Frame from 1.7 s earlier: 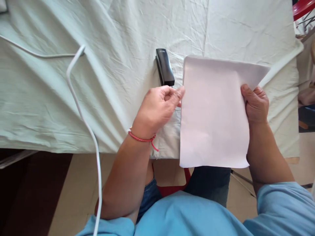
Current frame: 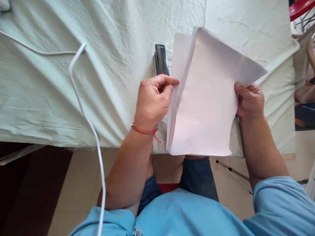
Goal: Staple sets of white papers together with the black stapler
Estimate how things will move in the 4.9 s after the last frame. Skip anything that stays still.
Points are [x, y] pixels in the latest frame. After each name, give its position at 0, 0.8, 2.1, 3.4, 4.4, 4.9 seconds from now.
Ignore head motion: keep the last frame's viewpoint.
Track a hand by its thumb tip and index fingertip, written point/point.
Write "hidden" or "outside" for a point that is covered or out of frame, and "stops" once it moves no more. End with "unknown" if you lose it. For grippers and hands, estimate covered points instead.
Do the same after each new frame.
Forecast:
stack of white papers: [206, 95] [201, 96] [202, 96] [202, 95] [203, 98] [196, 71]
left hand: [173, 87]/[178, 88] [177, 87]/[170, 89] [178, 83]/[168, 83] unknown
right hand: [234, 85]/[237, 83] [233, 85]/[237, 80] [231, 86]/[236, 80] [238, 80]/[241, 85] [236, 82]/[241, 85] [247, 77]/[239, 77]

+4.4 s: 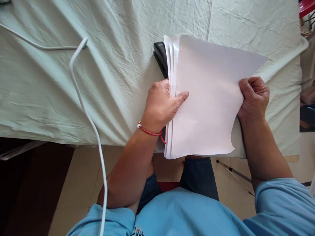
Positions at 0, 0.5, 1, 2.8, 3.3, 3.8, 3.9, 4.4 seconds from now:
stack of white papers: [207, 97] [201, 68] [199, 51] [190, 111] [199, 87] [210, 112] [212, 116] [210, 124]
left hand: [193, 93]/[185, 91] [187, 71]/[185, 68] [153, 58]/[153, 49] [131, 71]/[144, 81] [155, 85]/[155, 86] [186, 118]/[168, 125] [188, 120]/[170, 129] [169, 104]/[162, 111]
right hand: [241, 81]/[246, 84] [253, 75]/[244, 76] [246, 99]/[234, 83] [236, 95]/[231, 92] [250, 83]/[241, 84] [248, 90]/[245, 78] [241, 105]/[235, 92] [229, 108]/[225, 107]

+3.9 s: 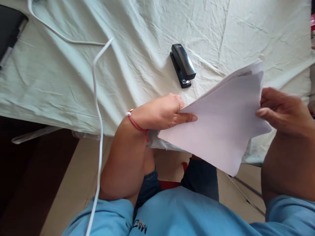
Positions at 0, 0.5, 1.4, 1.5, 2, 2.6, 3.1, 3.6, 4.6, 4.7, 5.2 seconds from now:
stack of white papers: [222, 118] [218, 126] [221, 117] [221, 117] [223, 113] [227, 120] [209, 96] [210, 98] [210, 91] stops
black stapler: [183, 65] [183, 65] [184, 62] [184, 62] [185, 64] [185, 64] [177, 57] stops
left hand: [199, 120]/[181, 127] [180, 103]/[174, 109] [176, 81]/[190, 64] [178, 82]/[195, 69] [176, 89]/[196, 79] [175, 86]/[193, 73] [179, 72]/[179, 92] unknown
right hand: [251, 110]/[245, 97] [237, 112]/[233, 111] [234, 96]/[233, 94] [234, 95]/[234, 94] [237, 94]/[237, 93] [244, 105]/[244, 103] [234, 88]/[235, 89] [227, 93]/[232, 93] [233, 93]/[241, 95] [233, 93]/[239, 93] [236, 89]/[238, 83]

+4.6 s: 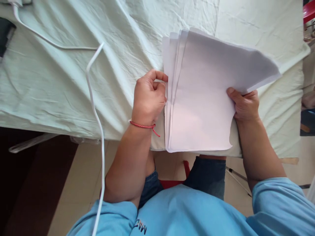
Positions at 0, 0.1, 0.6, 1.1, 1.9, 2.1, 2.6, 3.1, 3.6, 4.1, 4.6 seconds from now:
stack of white papers: [205, 89] [205, 89] [204, 89] [206, 88] [203, 90] [203, 90] [208, 95] [208, 93] [210, 95] stops
left hand: [165, 83]/[167, 82] [167, 78]/[167, 83] [169, 80]/[162, 84] [167, 85]/[168, 82] [173, 84]/[160, 87] [169, 82]/[158, 77] [177, 77]/[172, 93] [176, 81]/[171, 94] [177, 80]/[171, 94] [179, 81]/[175, 95] [184, 85]/[178, 95]
right hand: [227, 90]/[235, 91] [227, 90]/[234, 90] [230, 86]/[232, 80] [231, 86]/[233, 79] [232, 83]/[238, 87] [234, 82]/[239, 88] [235, 82]/[238, 86] [245, 76]/[246, 91] [245, 80]/[247, 92] [239, 82]/[243, 94] [238, 81]/[242, 94]

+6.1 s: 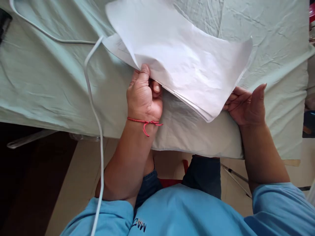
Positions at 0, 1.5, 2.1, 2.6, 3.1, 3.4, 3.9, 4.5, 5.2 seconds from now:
stack of white papers: [185, 58] [195, 104] [198, 106] [197, 80] [215, 124] [217, 110] [213, 111] [212, 112] [212, 121]
left hand: [148, 60]/[149, 72] [157, 84]/[166, 74] [164, 89]/[171, 87] [176, 84]/[163, 98] [193, 114]/[176, 121] [180, 98]/[176, 104] [178, 94]/[176, 99] [177, 93]/[178, 98] [176, 88]/[172, 80]

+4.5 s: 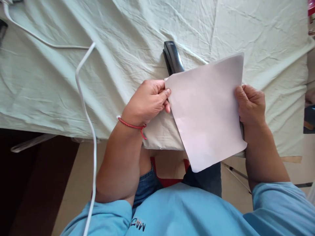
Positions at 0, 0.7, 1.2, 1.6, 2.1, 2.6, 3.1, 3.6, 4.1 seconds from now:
stack of white papers: [208, 110] [209, 119] [209, 121] [222, 128] [222, 121] [219, 120] [225, 129] [213, 101] [211, 103]
black stapler: [173, 59] [173, 59] [173, 59] [173, 59] [174, 59] [173, 61] [173, 61] [168, 55] [168, 55]
left hand: [172, 92]/[173, 98] [171, 88]/[167, 80] [167, 88]/[176, 86] [166, 86]/[175, 80] [165, 87]/[184, 70] [167, 87]/[182, 75] [166, 76]/[178, 77] [187, 87]/[181, 96] [182, 90]/[175, 97]
right hand: [236, 86]/[237, 101] [228, 93]/[229, 97] [225, 101]/[221, 95] [229, 99]/[225, 94] [231, 97]/[228, 91] [231, 99]/[227, 89] [240, 106]/[238, 103] [235, 97]/[236, 94] [231, 95]/[235, 92]

